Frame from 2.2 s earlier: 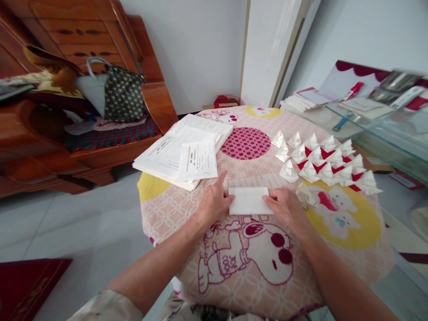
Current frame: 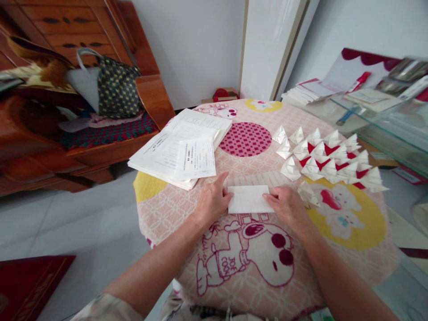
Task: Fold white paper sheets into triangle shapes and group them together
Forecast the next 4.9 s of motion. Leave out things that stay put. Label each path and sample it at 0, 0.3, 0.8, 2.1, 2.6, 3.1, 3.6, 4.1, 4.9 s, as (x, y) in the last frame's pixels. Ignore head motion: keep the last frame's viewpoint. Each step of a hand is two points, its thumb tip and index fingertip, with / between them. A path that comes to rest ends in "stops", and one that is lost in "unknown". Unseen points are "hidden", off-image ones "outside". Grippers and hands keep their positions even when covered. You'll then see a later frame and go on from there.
left hand: (228, 193)/(229, 173) (232, 194)/(244, 191) (237, 205)/(253, 208) (236, 215)/(251, 216) (237, 215)/(251, 215) (247, 205)/(250, 189) (231, 208)/(247, 193) (245, 212)/(251, 204) (247, 203)/(246, 204)
right hand: (266, 195)/(275, 206) (266, 194)/(276, 206) (265, 193)/(275, 205) (261, 211)/(259, 214) (268, 209)/(265, 211) (258, 209)/(257, 211) (255, 208)/(257, 210) (264, 203)/(260, 204) (259, 204)/(253, 211)

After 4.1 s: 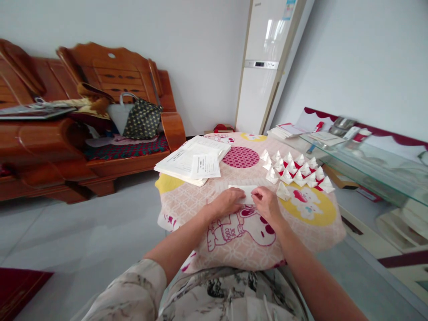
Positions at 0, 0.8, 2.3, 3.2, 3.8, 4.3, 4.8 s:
folded white paper sheet: (246, 193) (246, 190) (243, 191) (247, 203) stops
left hand: (241, 206)/(245, 201) (242, 198)/(242, 199) (234, 192)/(237, 188) (241, 214)/(240, 215) (237, 200)/(240, 192) (237, 198)/(238, 186) (236, 199)/(238, 186)
right hand: (254, 197)/(251, 198) (251, 198)/(246, 203) (256, 195)/(252, 197) (259, 218)/(249, 212) (257, 205)/(254, 203) stops

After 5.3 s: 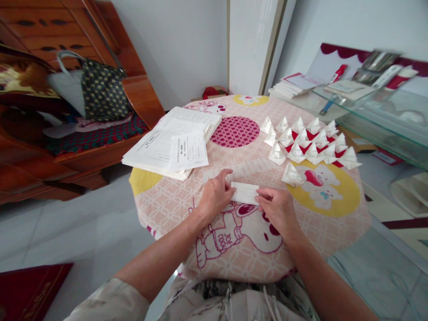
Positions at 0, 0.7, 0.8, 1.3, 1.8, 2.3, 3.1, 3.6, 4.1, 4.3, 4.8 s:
left hand: (231, 189)/(233, 173) (231, 188)/(233, 173) (230, 188)/(234, 174) (234, 192)/(250, 190) (241, 192)/(244, 194) (238, 197)/(244, 195) (236, 197)/(244, 195) (242, 200)/(246, 191) (241, 190)/(241, 195) (243, 190)/(243, 193) (234, 187)/(236, 189)
right hand: (257, 197)/(254, 191) (258, 196)/(253, 193) (258, 196)/(253, 194) (258, 194)/(254, 190) (258, 193)/(255, 188) (259, 193)/(255, 188) (256, 200)/(256, 202) (257, 191)/(261, 202) (258, 184)/(256, 177) (250, 184)/(247, 185) (257, 181)/(255, 182)

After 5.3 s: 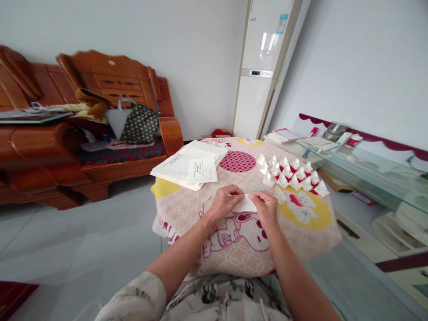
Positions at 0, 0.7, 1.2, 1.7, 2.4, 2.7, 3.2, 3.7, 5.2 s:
folded white paper sheet: (246, 203) (240, 202) (238, 195) (244, 201) (241, 200) (242, 200) stops
left hand: (242, 195)/(242, 196) (237, 194)/(235, 198) (234, 188)/(231, 192) (241, 196)/(242, 196) (231, 202)/(243, 186) (228, 207)/(239, 209) (238, 202)/(237, 205) stops
right hand: (251, 195)/(249, 199) (259, 196)/(257, 198) (255, 197)/(252, 200) (249, 200)/(249, 203) (245, 208)/(242, 211) (248, 213)/(241, 215) (248, 216)/(244, 219) (249, 218)/(245, 221) (249, 217)/(247, 222)

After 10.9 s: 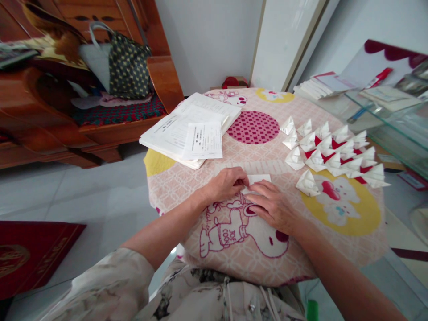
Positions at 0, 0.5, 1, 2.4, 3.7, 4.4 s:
folded white paper sheet: (255, 183) (255, 186) (254, 186) (247, 184) stops
left hand: (241, 186)/(248, 187) (241, 185)/(247, 187) (244, 196)/(251, 197) (243, 204)/(255, 204) stops
right hand: (252, 206)/(245, 200) (258, 207)/(257, 211) (263, 203)/(256, 199) (253, 185)/(254, 189) (254, 181)/(254, 186) (255, 181)/(258, 186)

